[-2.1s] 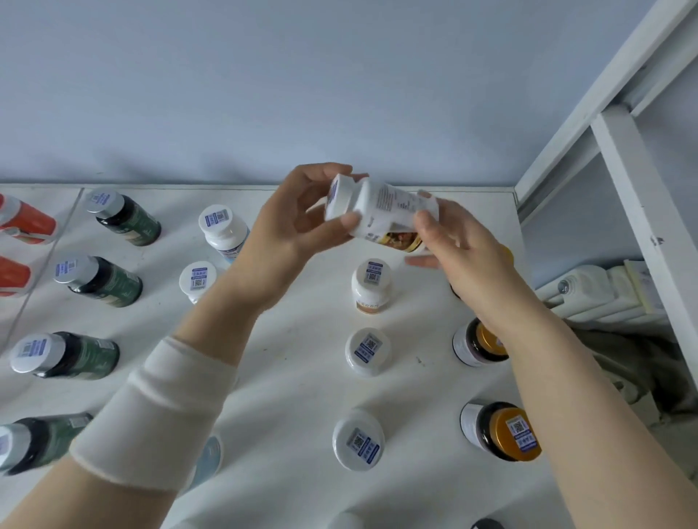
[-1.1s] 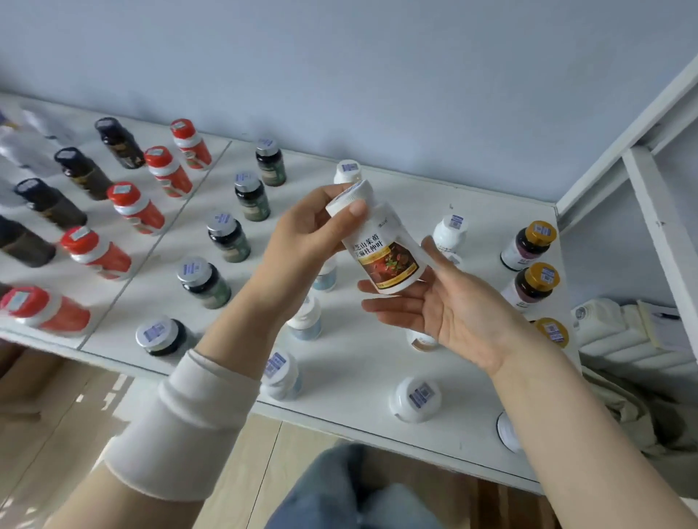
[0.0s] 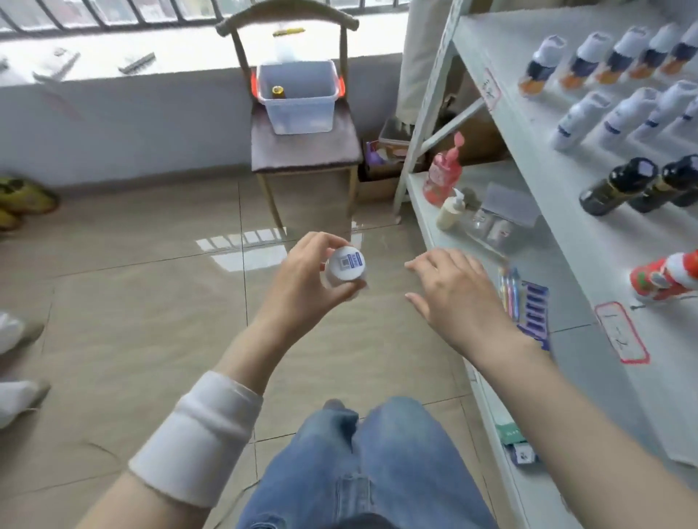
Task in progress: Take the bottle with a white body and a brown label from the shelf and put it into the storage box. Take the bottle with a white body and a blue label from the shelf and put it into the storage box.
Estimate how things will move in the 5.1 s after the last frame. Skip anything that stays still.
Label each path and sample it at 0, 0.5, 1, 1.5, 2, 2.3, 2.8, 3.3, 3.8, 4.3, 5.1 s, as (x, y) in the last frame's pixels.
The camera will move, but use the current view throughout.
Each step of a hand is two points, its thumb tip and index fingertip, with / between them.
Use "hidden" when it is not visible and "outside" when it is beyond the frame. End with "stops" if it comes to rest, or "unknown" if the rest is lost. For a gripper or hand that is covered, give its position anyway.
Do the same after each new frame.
white bottle with brown label: (346, 266) (324, 139) (296, 46) (297, 73) (300, 104) (299, 96) (298, 97) (298, 97) hidden hidden hidden
left hand: (364, 282)/(348, 250) (333, 132)/(322, 113) (304, 32)/(292, 20) (298, 59)/(291, 53) (298, 103)/(295, 89) (296, 95)/(292, 84) (307, 70)/(305, 60) (372, 100)/(382, 88) (564, 315)/(596, 297) outside outside
right hand: (414, 308)/(419, 277) (380, 172)/(380, 148) (341, 65)/(343, 47) (318, 73)/(320, 63) (314, 105)/(315, 99) (313, 92)/(314, 90) (331, 69)/(338, 64) (409, 118)/(428, 113) (590, 368)/(624, 373) outside outside

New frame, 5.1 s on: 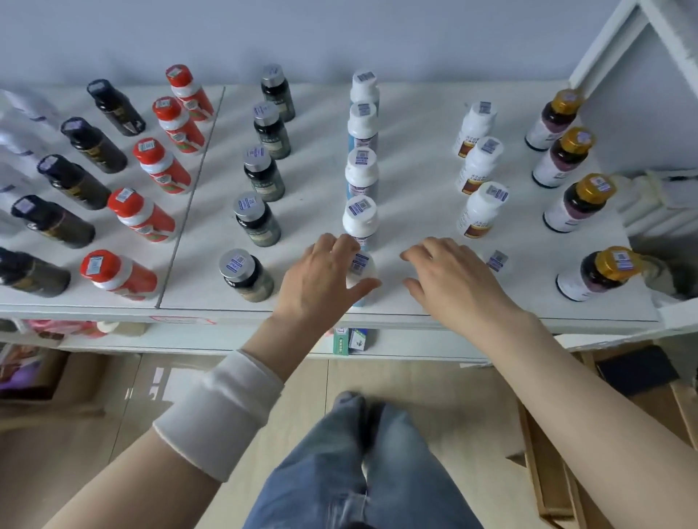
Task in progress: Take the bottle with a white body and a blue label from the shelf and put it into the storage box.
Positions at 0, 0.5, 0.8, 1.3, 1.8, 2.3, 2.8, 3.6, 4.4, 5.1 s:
white bottle with blue label: (360, 275) (370, 272) (372, 272) (361, 271) (356, 258) (354, 275) stops
white bottle with blue label: (360, 221) (360, 221) (360, 221) (360, 221) (360, 221) (360, 221) (360, 221) (364, 176) (377, 175) (362, 192)
left hand: (376, 275)/(353, 242) (347, 241)/(351, 239) (346, 265)/(348, 233) (328, 257)/(337, 230) (358, 242)/(349, 208) (364, 286)/(365, 246) (368, 230)/(362, 191) (340, 153)/(348, 145) (350, 149)/(364, 141) (368, 193)/(369, 154)
right hand: (404, 272)/(406, 251) (379, 296)/(392, 256) (401, 275)/(398, 258) (377, 295)/(394, 265) (365, 304)/(392, 265) (390, 253)/(402, 218) (393, 227)/(407, 194) (381, 191)/(390, 156) (391, 172)/(406, 159) (404, 199)/(419, 171)

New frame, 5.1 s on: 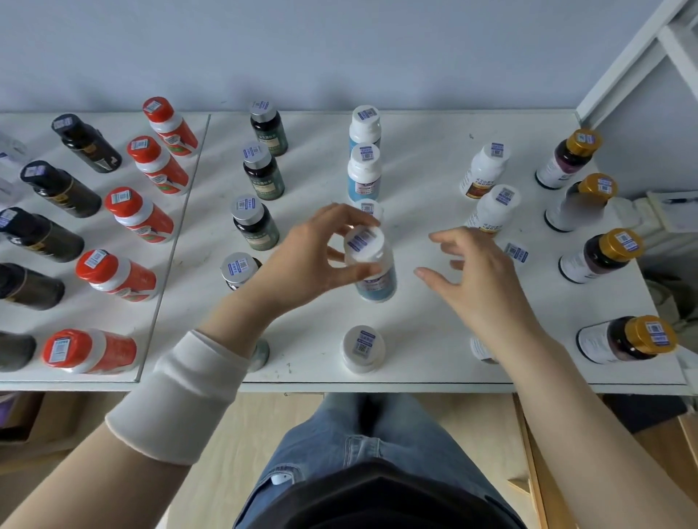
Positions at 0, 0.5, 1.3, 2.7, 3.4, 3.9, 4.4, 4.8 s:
white bottle with blue label: (370, 262) (365, 280) stops
white bottle with blue label: (368, 212) (368, 212) (382, 197) (377, 189) (367, 219) stops
white bottle with blue label: (364, 171) (364, 171) (364, 171) (364, 171) (364, 171) (362, 170) (378, 150) (376, 158)
left hand: (378, 266)/(378, 223) (376, 293)/(376, 248) (360, 175)/(357, 156) (355, 148)/(368, 136) (374, 226)/(376, 190) (378, 171)/(365, 135) (357, 114)/(353, 106) (354, 137)/(353, 111)
right hand: (416, 267)/(432, 234) (404, 248)/(416, 217) (406, 181)/(398, 191) (369, 239)/(411, 200) (402, 199)/(414, 166) (403, 175)/(412, 148) (391, 139)/(393, 130) (386, 137)/(392, 134)

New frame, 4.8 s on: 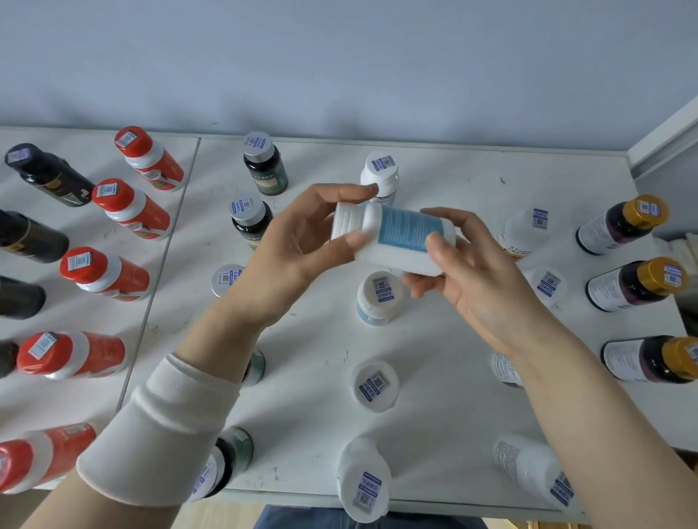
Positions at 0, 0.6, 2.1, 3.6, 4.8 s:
white bottle with blue label: (394, 237) (389, 244) (377, 234) stops
white bottle with blue label: (380, 178) (380, 178) (380, 178) (397, 245) (392, 146)
left hand: (369, 236)/(369, 196) (349, 216)/(370, 194) (398, 223)/(400, 177) (356, 235)/(358, 196) (406, 141)/(406, 97)
right hand: (412, 239)/(417, 216) (395, 272)/(446, 247) (421, 218)/(431, 187) (424, 273)/(447, 221) (432, 206)/(439, 164)

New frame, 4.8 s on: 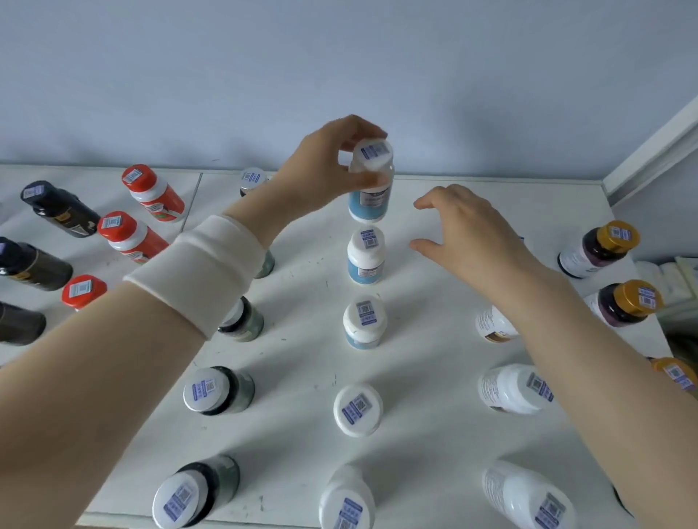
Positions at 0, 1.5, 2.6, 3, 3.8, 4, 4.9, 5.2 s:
white bottle with blue label: (371, 180) (373, 200) stops
dark bottle with green label and silver cap: (196, 491) (196, 491) outside outside outside outside (189, 488) (189, 488)
left hand: (384, 175)/(383, 137) (96, 506)/(126, 418) outside/(76, 514) outside outside/(110, 490) (143, 526)/(139, 501) (180, 431)/(185, 375) (210, 394)/(209, 360)
right hand: (411, 234)/(416, 195) (185, 511)/(219, 444) outside outside outside outside/(219, 515) (216, 460)/(239, 410) (229, 422)/(256, 381)

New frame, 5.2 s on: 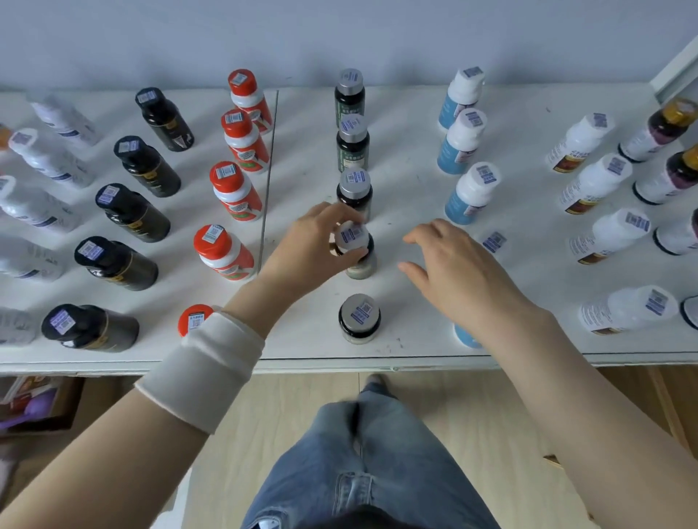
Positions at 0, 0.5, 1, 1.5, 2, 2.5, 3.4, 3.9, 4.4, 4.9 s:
dark bottle with green label and silver cap: (354, 249) (366, 210) (368, 221) (366, 214) (370, 231) (358, 249) (358, 241) stops
dark bottle with green label and silver cap: (354, 192) (354, 192) (354, 192) (354, 192) (354, 192) (354, 192) (367, 176) (372, 177) (364, 176) (360, 174)
left hand: (362, 247)/(359, 220) (331, 203)/(340, 189) (341, 216)/(347, 192) (323, 187)/(354, 181) (373, 233)/(380, 190) (364, 259)/(375, 227) (342, 151)/(342, 137) (337, 169)/(335, 138) (324, 139)/(343, 123) (341, 127)/(347, 114)
right hand: (398, 254)/(409, 227) (392, 246)/(398, 193) (390, 257)/(403, 213) (366, 248)/(387, 192) (419, 241)/(430, 206) (397, 229)/(407, 195) (389, 155)/(385, 160) (397, 142)/(392, 146) (369, 187)/(389, 128) (372, 202)/(387, 158)

